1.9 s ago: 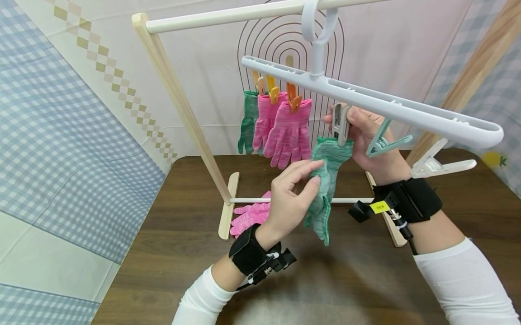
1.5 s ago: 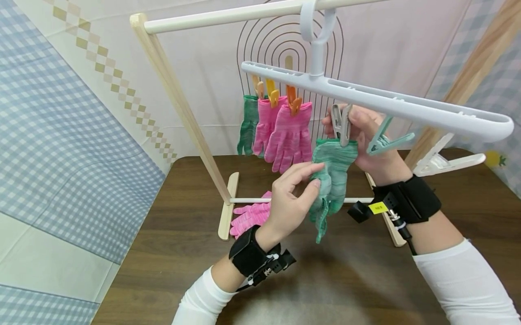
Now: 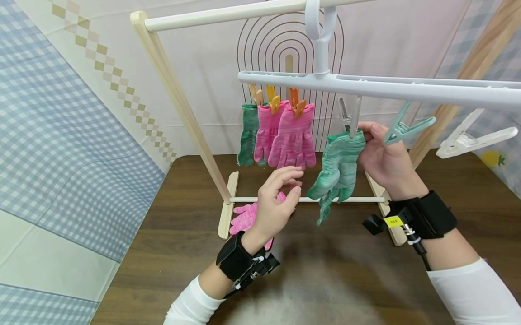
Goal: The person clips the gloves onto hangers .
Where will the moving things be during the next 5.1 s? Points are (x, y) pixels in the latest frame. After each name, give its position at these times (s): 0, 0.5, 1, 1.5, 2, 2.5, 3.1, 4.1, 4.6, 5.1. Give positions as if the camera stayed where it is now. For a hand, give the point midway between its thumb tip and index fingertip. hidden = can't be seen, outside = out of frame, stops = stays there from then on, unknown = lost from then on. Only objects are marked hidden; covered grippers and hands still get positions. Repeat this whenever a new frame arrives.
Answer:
left hand: (303, 181) (302, 183) (298, 183) (295, 184) (295, 185) (295, 186) (295, 189) (295, 191) (288, 190) (278, 187)
right hand: (364, 129) (372, 130) (387, 127) (400, 127) (397, 130) (404, 130) (408, 131) (402, 139) stops

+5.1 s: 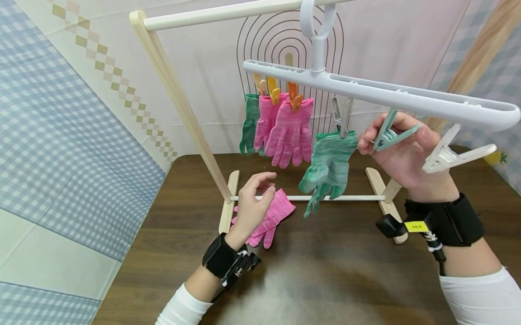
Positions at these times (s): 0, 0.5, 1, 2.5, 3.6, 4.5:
left hand: (276, 182) (276, 180) (279, 184) (279, 191) (274, 204) (275, 209)

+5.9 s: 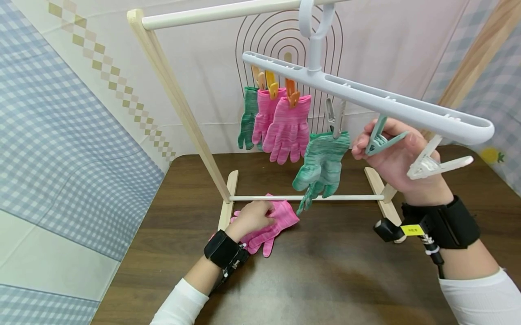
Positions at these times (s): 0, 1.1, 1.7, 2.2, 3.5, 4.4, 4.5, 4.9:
pink knit glove: (272, 226) (283, 236) (294, 243) (301, 252) (325, 209) (336, 200) (337, 200) (343, 201)
left hand: (273, 219) (284, 227) (293, 237) (299, 247) (319, 208) (333, 196) (334, 195) (340, 196)

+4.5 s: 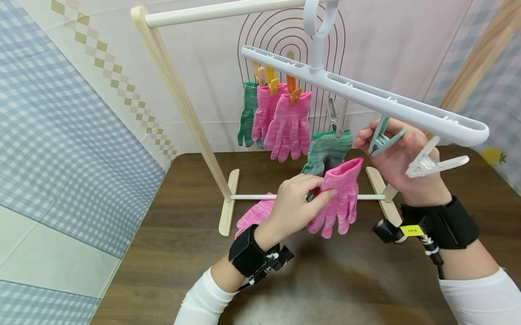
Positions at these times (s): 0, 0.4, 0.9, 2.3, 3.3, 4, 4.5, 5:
pink knit glove: (338, 196) (344, 197) (349, 195) (350, 187) (345, 183) (342, 182) (339, 181) (337, 180)
left hand: (335, 191) (341, 192) (345, 191) (345, 185) (337, 190) (333, 191) (329, 191) (326, 190)
right hand: (385, 134) (384, 134) (382, 136) (371, 139) (372, 141) (383, 140) (389, 136) (398, 142)

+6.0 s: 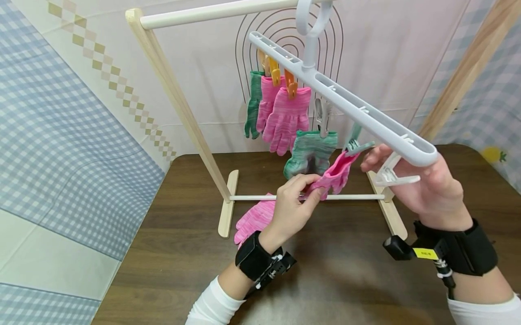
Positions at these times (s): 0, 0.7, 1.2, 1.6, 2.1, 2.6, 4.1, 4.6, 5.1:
left hand: (325, 185) (324, 187) (324, 187) (323, 188) (318, 190) (312, 193) (272, 198) stops
right hand: (404, 157) (398, 169) (397, 169) (397, 167) (395, 167) (393, 169) (380, 172) (376, 172) (374, 175)

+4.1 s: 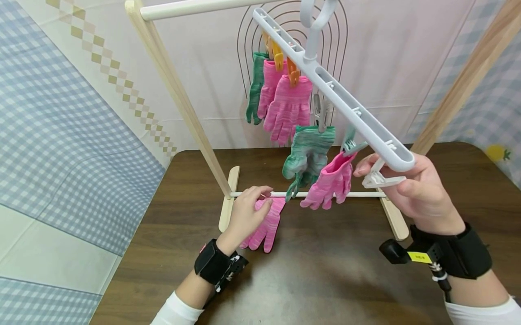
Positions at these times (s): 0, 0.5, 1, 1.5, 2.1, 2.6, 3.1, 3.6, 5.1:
pink knit glove: (266, 224) (266, 224) (266, 224) (266, 224) (266, 224) (266, 224) (271, 222) (271, 222) (278, 236)
left hand: (273, 195) (270, 194) (269, 196) (268, 201) (262, 208) (259, 206) (260, 209) (260, 209) (267, 216)
right hand: (386, 170) (381, 170) (379, 173) (376, 171) (376, 170) (376, 170) (374, 170) stops

